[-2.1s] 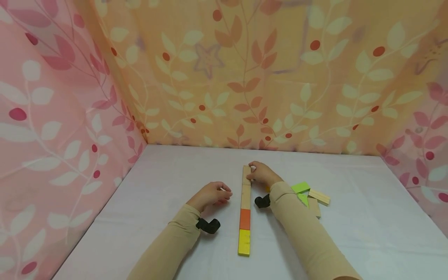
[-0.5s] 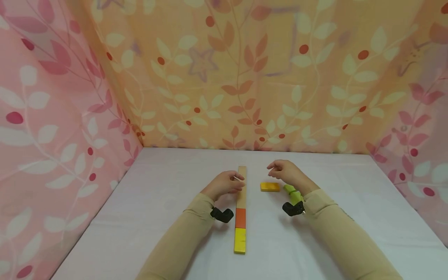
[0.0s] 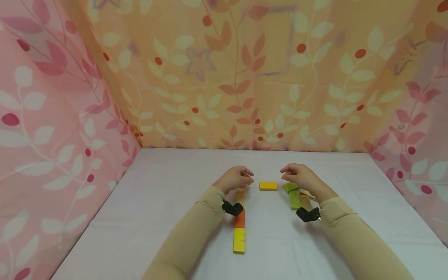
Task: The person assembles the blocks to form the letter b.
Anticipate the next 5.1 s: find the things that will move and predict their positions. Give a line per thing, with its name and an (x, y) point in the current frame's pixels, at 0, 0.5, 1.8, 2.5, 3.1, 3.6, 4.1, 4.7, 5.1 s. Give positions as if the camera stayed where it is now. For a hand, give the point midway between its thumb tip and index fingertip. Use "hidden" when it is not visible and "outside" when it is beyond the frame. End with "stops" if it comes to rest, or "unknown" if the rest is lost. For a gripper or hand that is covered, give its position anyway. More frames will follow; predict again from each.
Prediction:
yellow-orange block: (268, 186) (268, 186) (270, 187) (269, 189) (264, 192) (256, 193) stops
left hand: (253, 180) (263, 179) (266, 187) (267, 189) (261, 191) (254, 191) stops
right hand: (282, 175) (294, 178) (305, 184) (303, 184) (303, 186) stops

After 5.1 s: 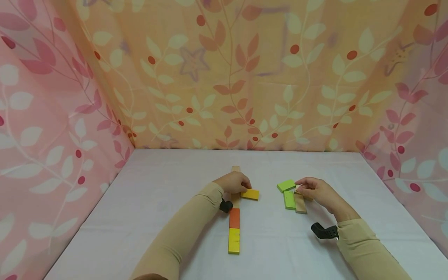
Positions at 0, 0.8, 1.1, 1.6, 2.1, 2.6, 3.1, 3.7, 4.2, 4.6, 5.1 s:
right hand: (297, 188) (297, 189) (297, 189) (296, 189) (299, 190) (304, 195) (305, 202) (303, 204) stops

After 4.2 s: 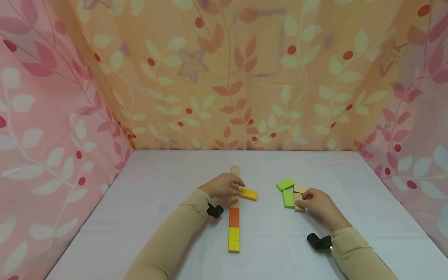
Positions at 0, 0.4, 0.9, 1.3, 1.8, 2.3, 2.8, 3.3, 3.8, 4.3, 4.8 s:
plain wooden block: (298, 201) (298, 201) (298, 200) (297, 200) (298, 199) (291, 195) (274, 197) (268, 200) stops
right hand: (300, 203) (299, 202) (302, 204) (301, 204) (301, 203) (293, 199) (275, 201) (271, 206) (269, 206) stops

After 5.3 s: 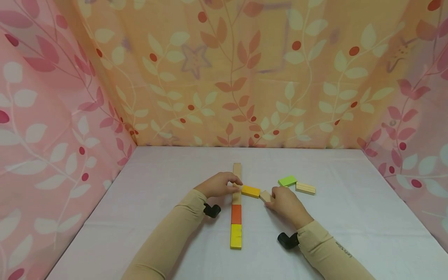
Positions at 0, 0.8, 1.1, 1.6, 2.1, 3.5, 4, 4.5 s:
lime green block: (286, 196) (286, 196) (286, 196) (286, 196) (286, 196) (289, 201) (286, 211) (283, 214)
left hand: (240, 190) (241, 190) (241, 190) (240, 189) (245, 192) (244, 190) (252, 193) (265, 191)
right hand: (269, 205) (269, 204) (269, 203) (275, 200) (289, 198) (288, 201) (285, 213) (283, 216)

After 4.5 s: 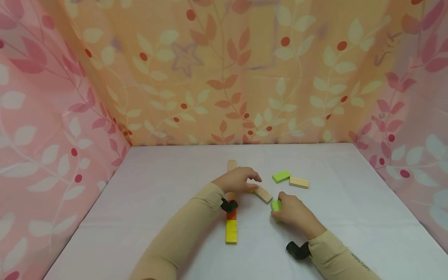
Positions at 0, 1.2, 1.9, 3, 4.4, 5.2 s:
plain wooden block: (299, 183) (299, 183) (299, 183) (302, 185) (302, 189) (279, 179)
left hand: (259, 187) (274, 180) (288, 181) (298, 185) (298, 189) (274, 180)
right hand: (276, 211) (273, 211) (295, 200) (316, 193) (316, 191) (306, 188)

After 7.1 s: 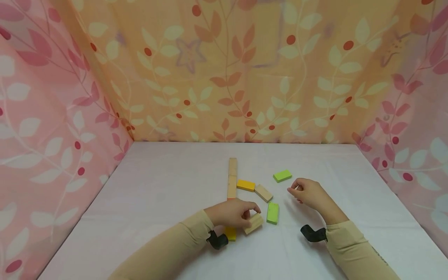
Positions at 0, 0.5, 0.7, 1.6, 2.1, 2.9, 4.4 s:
plain wooden block: (253, 224) (247, 227) (247, 229) (249, 233) (250, 235) (249, 238) (248, 240)
left hand: (255, 222) (252, 226) (252, 228) (252, 232) (252, 237) (252, 237) (264, 232)
right hand: (290, 192) (290, 192) (289, 193) (288, 193) (289, 192) (291, 177) (284, 178)

